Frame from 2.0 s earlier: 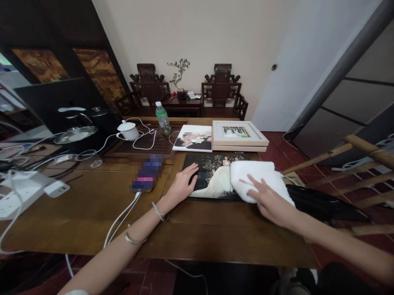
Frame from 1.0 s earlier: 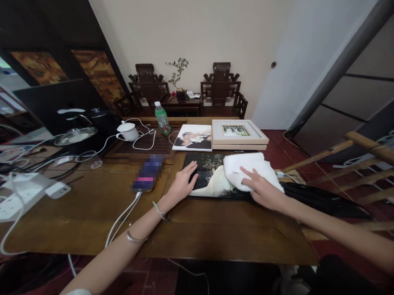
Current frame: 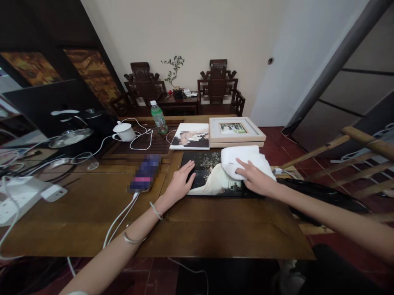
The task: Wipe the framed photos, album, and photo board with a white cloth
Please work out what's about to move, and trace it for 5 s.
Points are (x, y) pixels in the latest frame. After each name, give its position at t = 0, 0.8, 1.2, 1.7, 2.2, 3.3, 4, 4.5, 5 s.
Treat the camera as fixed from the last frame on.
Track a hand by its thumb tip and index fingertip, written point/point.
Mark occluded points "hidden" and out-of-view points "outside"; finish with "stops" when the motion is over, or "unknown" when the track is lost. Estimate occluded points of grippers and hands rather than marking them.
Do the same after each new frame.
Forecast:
white folded cloth: (245, 162) (234, 157) (234, 165) (236, 192) (221, 152) (220, 158) (228, 189) (221, 163) (206, 177)
right hand: (251, 180)/(235, 175) (237, 171)/(224, 171) (236, 182)/(221, 176) (246, 220)/(222, 215) (222, 159)/(213, 161) (218, 169)/(205, 167) (232, 216)/(211, 210) (220, 176)/(208, 173) (206, 198)/(192, 201)

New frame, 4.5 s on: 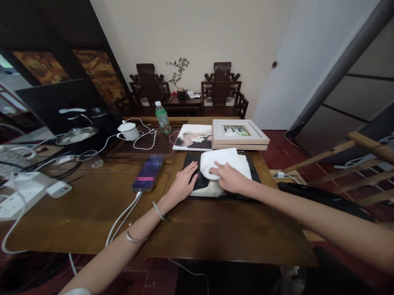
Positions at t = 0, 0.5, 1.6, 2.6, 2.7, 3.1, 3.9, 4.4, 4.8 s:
white folded cloth: (224, 165) (209, 179) (208, 155) (252, 182) (249, 171) (243, 156) (246, 172) (241, 162) (247, 203)
left hand: (198, 174)/(201, 166) (182, 164)/(189, 154) (197, 176)/(202, 169) stops
right hand: (223, 178)/(210, 175) (209, 200)/(194, 202) (203, 162)/(196, 164) (264, 206)/(243, 203) (259, 189)/(241, 187) (249, 169)/(236, 169) (254, 190)/(238, 189) (245, 177)/(229, 173) (258, 235)/(232, 230)

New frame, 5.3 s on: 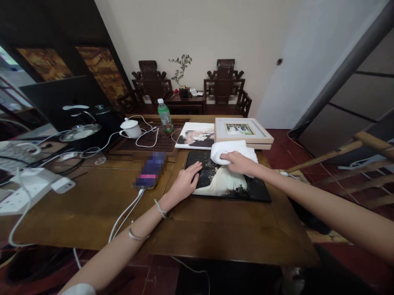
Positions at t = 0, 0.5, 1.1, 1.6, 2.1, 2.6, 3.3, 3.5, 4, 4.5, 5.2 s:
white folded cloth: (233, 154) (239, 186) (227, 163) (228, 170) (236, 181) (213, 172) (233, 161) (215, 154) (233, 154) (261, 198) (247, 155)
left hand: (198, 175)/(205, 167) (198, 175)/(205, 167) (198, 174)/(204, 165) (199, 175)/(204, 166) (200, 175)/(205, 167) (187, 162)/(193, 152) (202, 175)/(206, 167) stops
right hand: (233, 164)/(222, 164) (247, 213)/(224, 208) (228, 177)/(214, 175) (230, 188)/(212, 182) (242, 201)/(223, 196) (209, 190)/(194, 190) (234, 173)/(221, 172) (209, 162)/(199, 161) (234, 162)/(225, 163) (275, 229)/(253, 225) (252, 167)/(241, 167)

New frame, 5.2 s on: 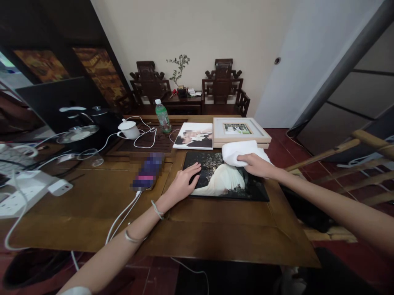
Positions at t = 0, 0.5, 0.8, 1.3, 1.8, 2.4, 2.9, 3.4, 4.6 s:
white folded cloth: (244, 154) (257, 198) (244, 173) (236, 159) (240, 195) (224, 156) (234, 194) (223, 160) (205, 154)
right hand: (249, 166)/(239, 167) (273, 232)/(250, 226) (252, 194)/(234, 190) (238, 173)/(225, 171) (251, 224)/(226, 219) (223, 169)/(210, 165) (241, 222)/(217, 215) (218, 175)/(206, 170) (200, 162)/(191, 161)

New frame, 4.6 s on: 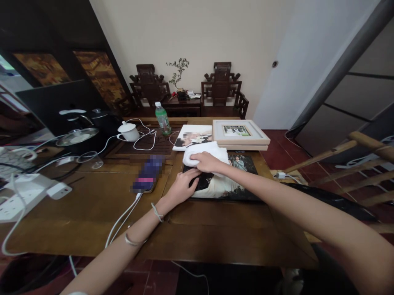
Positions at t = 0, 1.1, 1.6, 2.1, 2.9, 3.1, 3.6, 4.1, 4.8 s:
white folded cloth: (206, 156) (247, 180) (244, 160) (257, 196) (239, 173) (246, 198) (231, 165) (228, 177) (225, 158)
right hand: (200, 164)/(191, 163) (259, 204)/(240, 200) (248, 176)/(233, 171) (270, 227)/(249, 222) (243, 194)/(226, 188) (257, 230)/(234, 224) (232, 181)/(218, 178) (230, 200)/(212, 194) (223, 173)/(211, 167)

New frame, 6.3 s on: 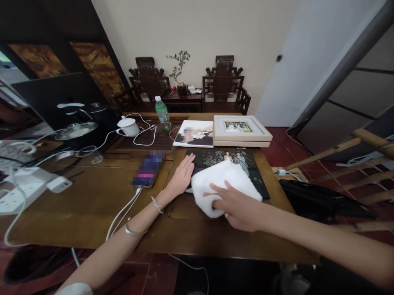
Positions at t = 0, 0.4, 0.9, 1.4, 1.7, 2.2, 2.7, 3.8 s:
white folded cloth: (223, 188) (250, 165) (204, 150) (249, 153) (257, 178) (250, 153) (262, 179) (262, 188)
right hand: (229, 212)/(213, 212) (251, 181)/(238, 180) (198, 152)/(189, 151) (252, 168)/(243, 166) (268, 205)/(254, 205) (251, 167)/(240, 164) (271, 204)/(258, 203) (274, 217)/(257, 217)

